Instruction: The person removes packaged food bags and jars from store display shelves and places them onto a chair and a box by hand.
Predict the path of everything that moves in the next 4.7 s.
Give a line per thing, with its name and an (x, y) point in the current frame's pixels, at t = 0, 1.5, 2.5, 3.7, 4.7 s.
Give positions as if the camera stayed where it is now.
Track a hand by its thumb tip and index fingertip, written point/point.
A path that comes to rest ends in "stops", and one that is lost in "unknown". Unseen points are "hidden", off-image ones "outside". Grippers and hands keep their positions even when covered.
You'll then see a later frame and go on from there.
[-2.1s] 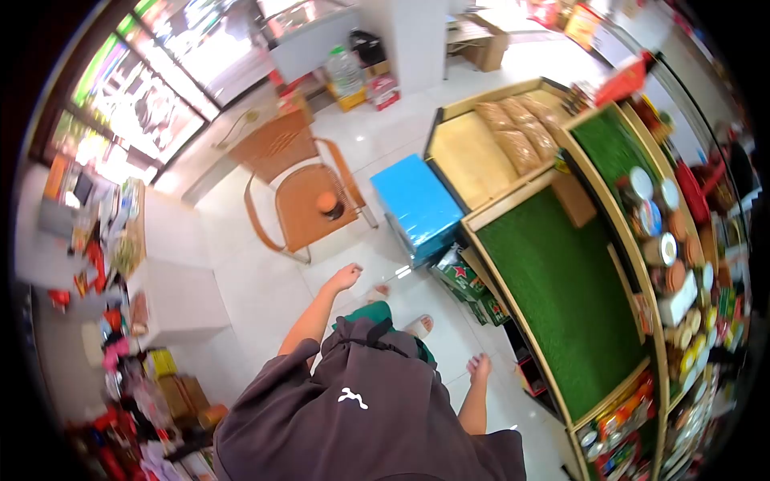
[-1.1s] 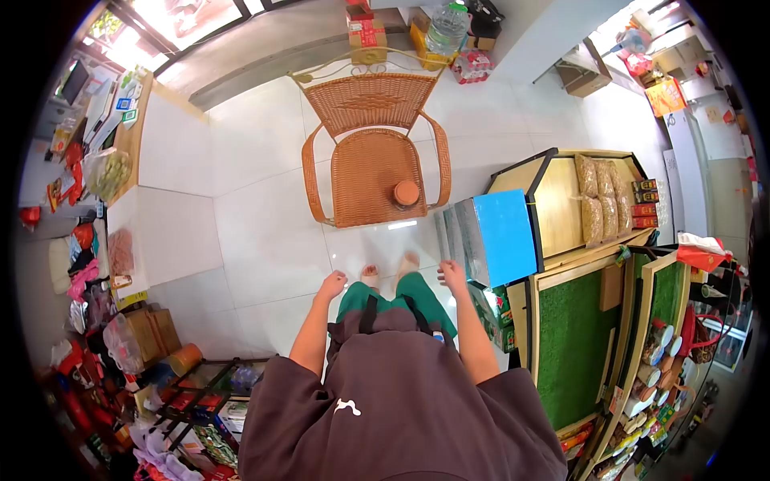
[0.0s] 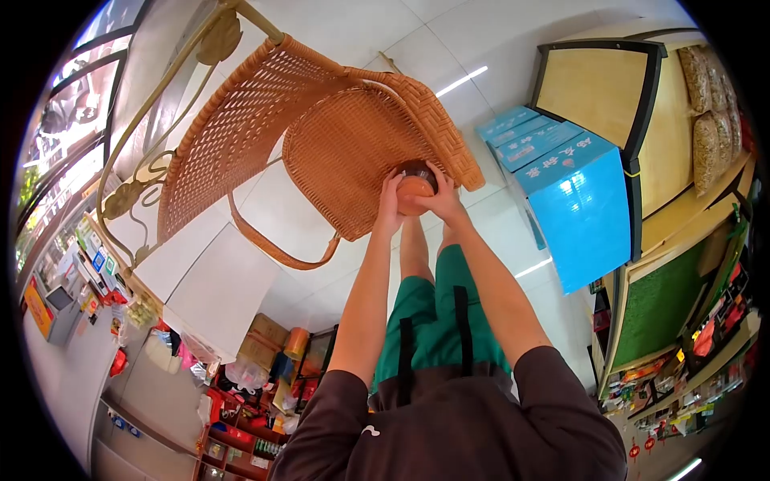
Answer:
dark jar with orange lid: (415, 189) (547, 380) (644, 439) hidden hidden
left hand: (396, 174)/(402, 171) (547, 386)/(556, 351) (640, 447)/(662, 429) unknown
right hand: (410, 201)/(434, 166) (558, 398)/(548, 359) (635, 447)/(645, 420) unknown

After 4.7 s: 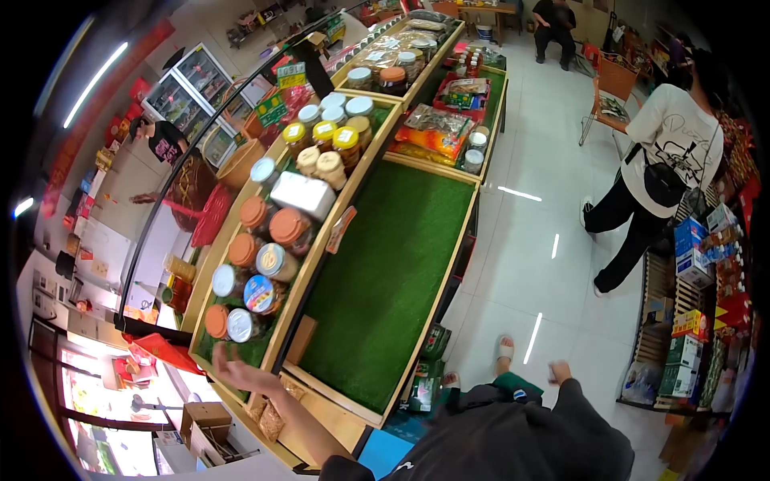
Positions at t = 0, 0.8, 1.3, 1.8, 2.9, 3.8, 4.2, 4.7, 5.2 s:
clear bag of golden snack bars with white label: (392, 44) (392, 44) (392, 44) (392, 44) (392, 44) (392, 44) (397, 16) (442, 37) (491, 86)
left hand: (234, 359)/(224, 345) (481, 299)/(476, 301) (470, 279)/(467, 286) (509, 155)/(505, 159) (485, 152)/(487, 163) (472, 90)/(469, 96) (443, 37)/(434, 40) (455, 41)/(446, 52) (507, 80)/(505, 97)
right hand: (545, 374)/(547, 365) (587, 336)/(585, 339) (589, 244)/(587, 249) (584, 238)/(583, 237) (455, 36)/(450, 38) (397, 39)/(399, 41) (408, 11)/(402, 13) (453, 23)/(434, 30) (489, 75)/(475, 85)

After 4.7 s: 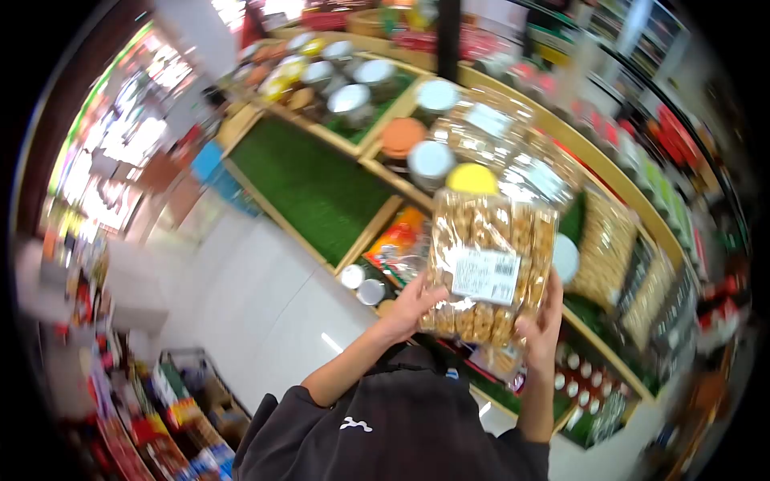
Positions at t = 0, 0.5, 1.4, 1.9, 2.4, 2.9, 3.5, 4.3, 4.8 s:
clear bag of golden snack bars with white label: (488, 267) (317, 302) (182, 308) (166, 232) (164, 201) (154, 191) (157, 180) (175, 194) (171, 192)
left hand: (442, 287)/(449, 266) (303, 334)/(297, 313) (183, 322)/(187, 318) (164, 243)/(168, 243) (161, 211)/(167, 211) (151, 198)/(155, 200) (153, 184)/(156, 187) (171, 198)/(173, 199) (166, 204)/(167, 206)
right hand: (522, 319)/(547, 265) (333, 313)/(343, 284) (177, 308)/(183, 286) (164, 228)/(173, 213) (159, 199)/(169, 187) (152, 187)/(161, 180) (158, 176)/(165, 173) (178, 194)/(182, 191) (172, 184)/(175, 184)

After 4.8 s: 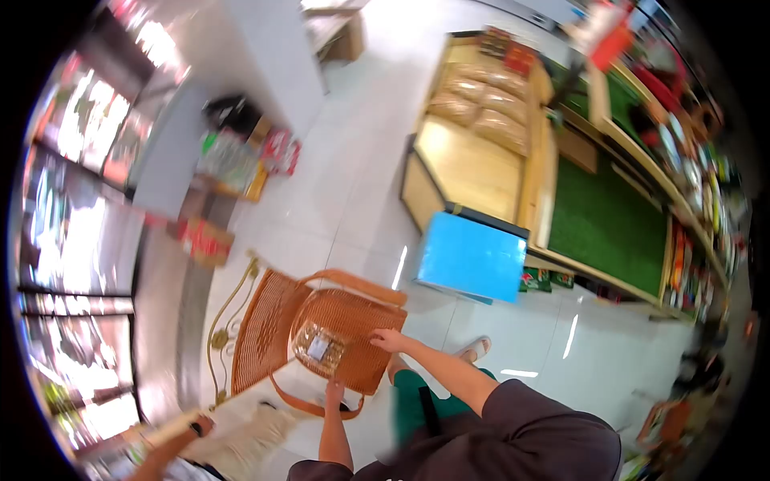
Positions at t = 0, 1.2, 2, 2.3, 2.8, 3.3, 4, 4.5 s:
left hand: (343, 378)/(341, 378) (549, 293)/(542, 295) (638, 306)/(633, 305) (645, 308)/(641, 308) (683, 309)/(679, 307) (724, 272)/(723, 270) (724, 225)/(715, 223) (730, 225)/(723, 222)
right hand: (373, 343)/(370, 337) (603, 375)/(599, 375) (623, 371)/(616, 373) (639, 370)/(633, 371) (660, 358)/(654, 360) (731, 286)/(729, 281) (726, 234)/(729, 232) (729, 232)/(731, 231)

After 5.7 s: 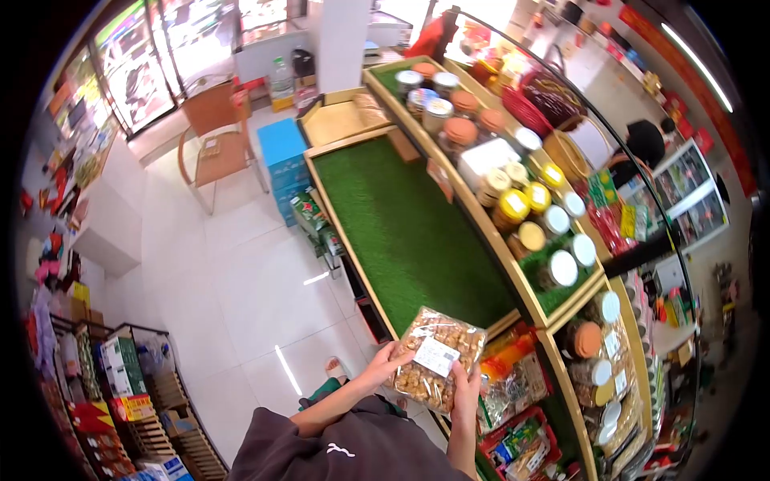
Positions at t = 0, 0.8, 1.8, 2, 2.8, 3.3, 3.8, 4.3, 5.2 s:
clear bag of golden snack bars with white label: (436, 357) (279, 247) (213, 151) (199, 152) (222, 137) (231, 141) stops
left hand: (414, 353)/(410, 342) (259, 254)/(259, 255) (202, 159)/(206, 163) (188, 156)/(192, 163) (214, 140)/(214, 147) (226, 142)/(222, 148) (224, 136)/(226, 139) (211, 151)/(214, 153) (238, 172)/(241, 175)
right hand: (461, 363)/(470, 352) (292, 247)/(304, 246) (216, 144)/(228, 145) (203, 146)/(214, 149) (225, 134)/(232, 137) (236, 143)/(244, 140) (230, 134)/(233, 135) (234, 160)/(238, 163) (219, 261)/(222, 264)

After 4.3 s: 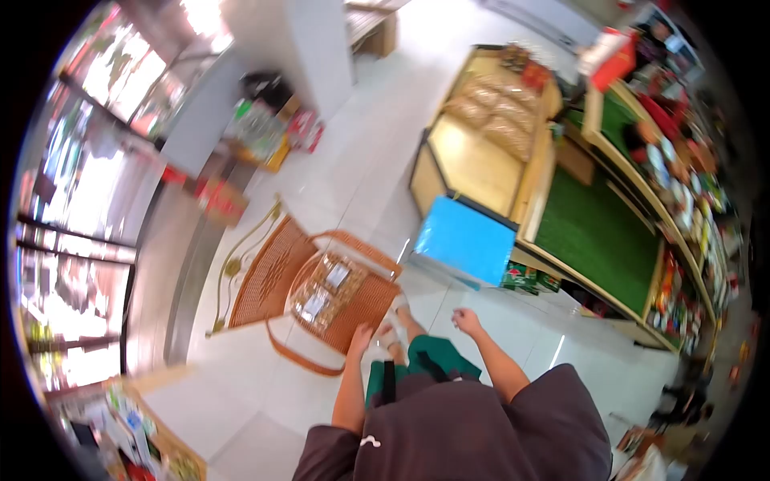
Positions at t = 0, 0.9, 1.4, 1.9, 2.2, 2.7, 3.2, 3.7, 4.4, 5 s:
left hand: (372, 327)/(368, 322) (489, 326)/(482, 322) (530, 320)/(522, 318) (581, 315)/(574, 314) (615, 325)/(609, 323) (650, 338)/(646, 337) (677, 340)/(674, 339) (712, 313)/(712, 310) (712, 266)/(708, 261) (725, 266)/(718, 256)
right hand: (453, 316)/(452, 311) (546, 392)/(542, 390) (564, 396)/(558, 394) (584, 397)/(579, 398) (590, 401)/(584, 402) (622, 401)/(617, 401) (667, 358)/(663, 357) (719, 299)/(718, 295) (714, 270)/(712, 270) (728, 270)/(732, 266)

